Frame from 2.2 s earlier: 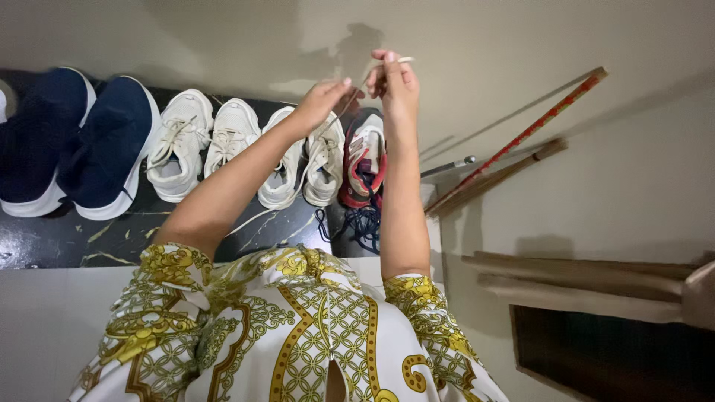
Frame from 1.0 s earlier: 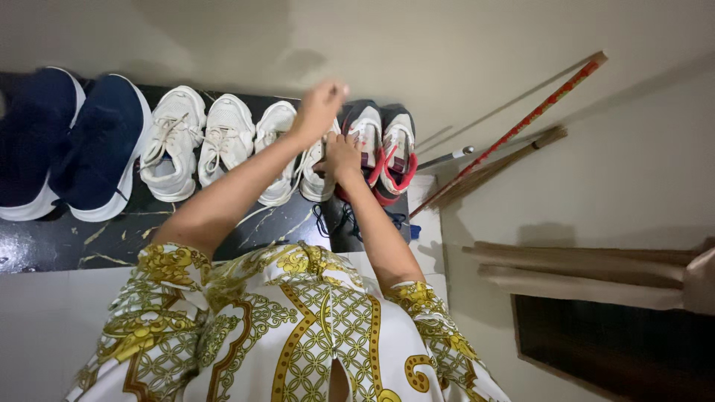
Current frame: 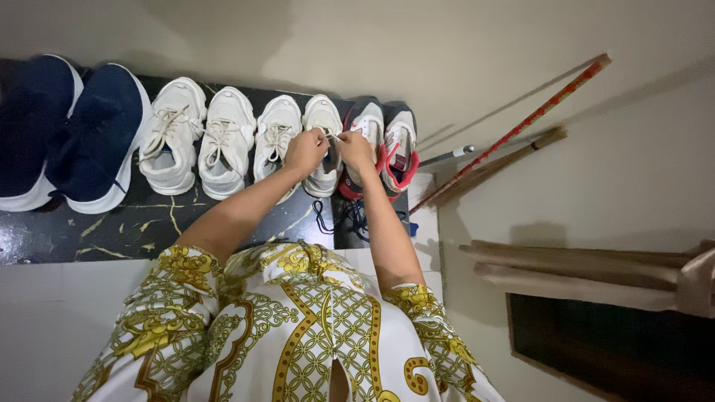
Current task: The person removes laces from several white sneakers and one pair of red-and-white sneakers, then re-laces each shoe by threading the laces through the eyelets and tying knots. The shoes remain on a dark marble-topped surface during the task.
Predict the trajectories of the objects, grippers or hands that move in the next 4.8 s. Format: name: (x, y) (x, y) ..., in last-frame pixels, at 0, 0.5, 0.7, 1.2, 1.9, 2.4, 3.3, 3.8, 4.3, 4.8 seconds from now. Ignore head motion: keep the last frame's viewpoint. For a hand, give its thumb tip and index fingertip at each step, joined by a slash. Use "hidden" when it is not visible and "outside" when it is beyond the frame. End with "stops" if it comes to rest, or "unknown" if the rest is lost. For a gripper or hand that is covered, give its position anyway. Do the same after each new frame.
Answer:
white shoelace: (330, 135) (330, 135) (328, 134) (336, 131) (376, 117) (375, 121) (320, 134) stops
left hand: (325, 140)/(322, 141) (327, 139)/(322, 141) (325, 139)/(321, 141) (327, 160)/(322, 118) (319, 153)/(306, 109) (302, 135)/(300, 132) (312, 146)/(304, 143) (311, 139)/(307, 140) stops
right hand: (338, 142)/(338, 137) (336, 144)/(337, 138) (334, 136)/(334, 133) (358, 115)/(357, 116) (497, 86)/(490, 80) (498, 91)/(492, 89) (333, 127)/(334, 127) (321, 135)/(326, 136) stops

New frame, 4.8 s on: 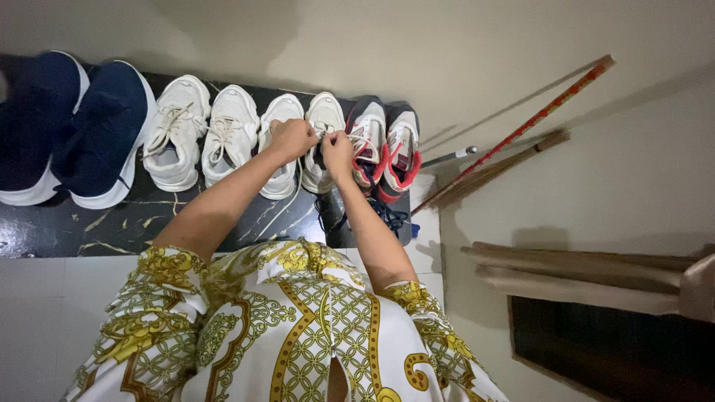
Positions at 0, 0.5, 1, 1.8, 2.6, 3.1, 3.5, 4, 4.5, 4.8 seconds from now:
white shoelace: (321, 135) (320, 132) (324, 123) (314, 118) (323, 106) (328, 124) (322, 127) (327, 137) stops
left hand: (315, 140)/(311, 141) (311, 129)/(309, 131) (314, 118)/(318, 113) (313, 91)/(317, 101) (332, 62)/(327, 62) (338, 101)/(335, 104) (333, 122)/(332, 123) (322, 142)/(322, 144) (325, 142)/(320, 146) (319, 144)/(316, 147)
right hand: (327, 137)/(329, 141) (325, 133)/(324, 134) (337, 95)/(336, 105) (337, 109)/(322, 96) (348, 87)/(344, 73) (352, 103)/(355, 92) (319, 158)/(333, 139) (337, 145)/(338, 140) stops

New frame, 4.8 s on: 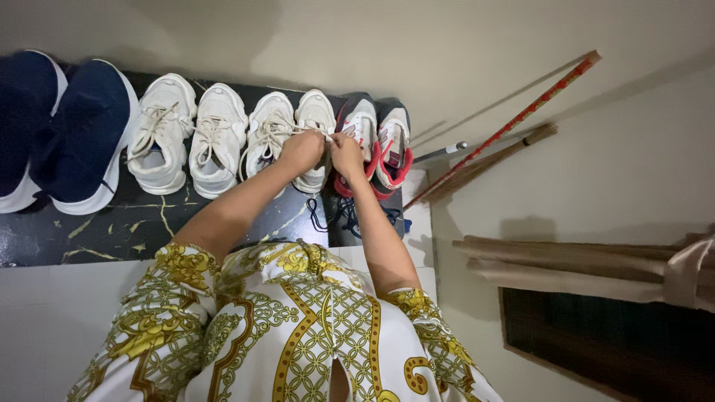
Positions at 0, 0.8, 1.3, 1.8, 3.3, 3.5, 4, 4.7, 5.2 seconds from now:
white shoelace: (325, 135) (322, 134) (327, 135) (325, 134) (336, 133) (332, 133) (309, 129) stops
left hand: (318, 142)/(314, 145) (322, 143)/(320, 148) (323, 140)/(319, 140) (325, 141)/(320, 142) (315, 154)/(309, 116) (308, 147)/(304, 122) (298, 137)/(292, 138) stops
right hand: (331, 141)/(331, 137) (330, 143)/(330, 140) (333, 142)/(335, 139) (333, 136)/(333, 139) (434, 87)/(425, 87) (358, 108)/(355, 97) (314, 134)/(318, 136) (304, 129)/(308, 131) (305, 131)/(310, 136)

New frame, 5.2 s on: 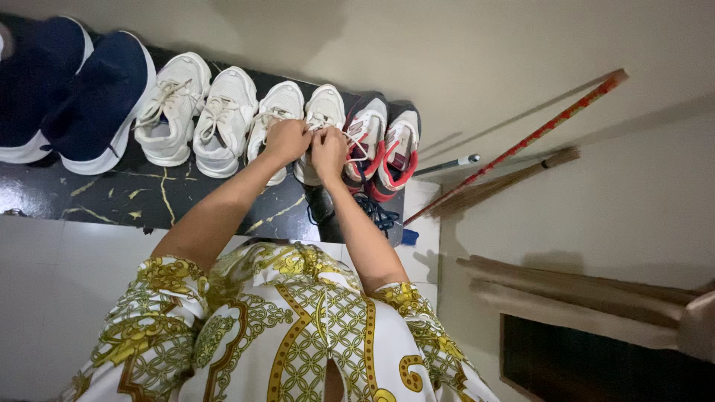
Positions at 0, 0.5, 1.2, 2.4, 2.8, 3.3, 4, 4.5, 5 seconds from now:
white shoelace: (317, 128) (321, 131) (328, 132) (331, 131) (332, 135) (330, 131) (333, 121) (331, 131) (345, 110)
left hand: (308, 134)/(303, 136) (310, 135)/(304, 139) (323, 138)/(315, 139) (324, 135)/(321, 135) (325, 135)/(322, 144) (323, 130)/(317, 136) (329, 151)/(326, 136) (323, 132)/(309, 132) (350, 38)/(368, 62)
right hand: (317, 132)/(321, 137) (319, 138)/(323, 140) (330, 140)/(332, 141) (330, 138)/(335, 139) (333, 143)/(335, 143) (325, 141)/(331, 135) (334, 94)/(337, 100) (365, 95)/(348, 100) (369, 92)/(355, 92)

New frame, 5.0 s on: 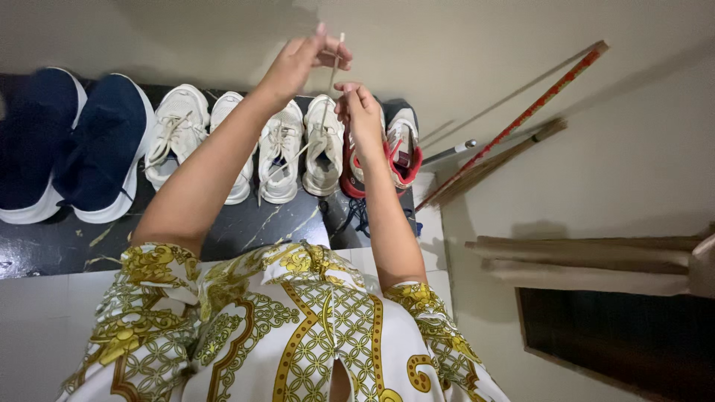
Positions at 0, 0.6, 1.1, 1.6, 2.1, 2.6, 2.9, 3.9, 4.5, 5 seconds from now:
white shoelace: (327, 106) (329, 132) stops
left hand: (323, 35)/(344, 57) (334, 124)/(333, 124) (326, 140)/(321, 144) (325, 140)/(320, 143) (326, 141)/(321, 143) (323, 142)/(318, 145) stops
right hand: (349, 87)/(337, 88) (326, 150)/(333, 143) (338, 144)/(337, 147) (336, 145)/(334, 148) (334, 144)/(332, 144) stops

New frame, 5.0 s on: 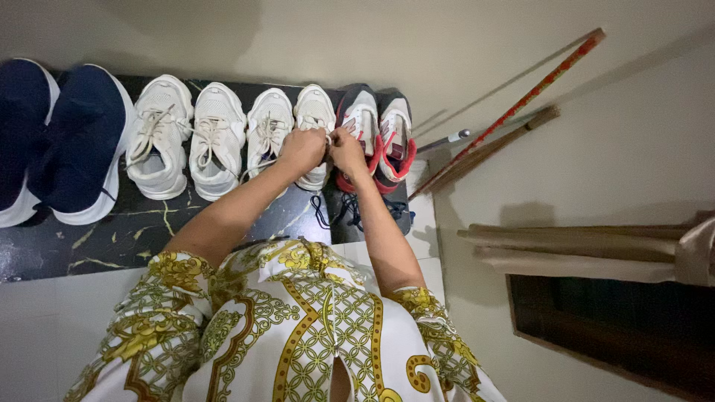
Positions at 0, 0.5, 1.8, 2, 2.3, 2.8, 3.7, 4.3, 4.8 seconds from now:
white shoelace: (327, 136) (326, 138) (329, 138) (329, 138) (337, 135) (366, 123) (356, 102) (335, 97) (339, 106)
left hand: (319, 145)/(317, 141) (319, 148)/(317, 143) (321, 156)/(324, 131) (319, 154)/(323, 131) (326, 160)/(319, 133) (323, 155)/(319, 122) (364, 106)/(365, 107) (333, 72)/(344, 84) (333, 105)/(352, 89)
right hand: (328, 146)/(330, 141) (332, 142)/(327, 139) (340, 141)/(335, 138) (342, 135)/(340, 133) (369, 119)/(369, 120) (454, 94)/(451, 90) (377, 79)/(374, 74) (363, 100)/(364, 94) (343, 113)/(349, 100)

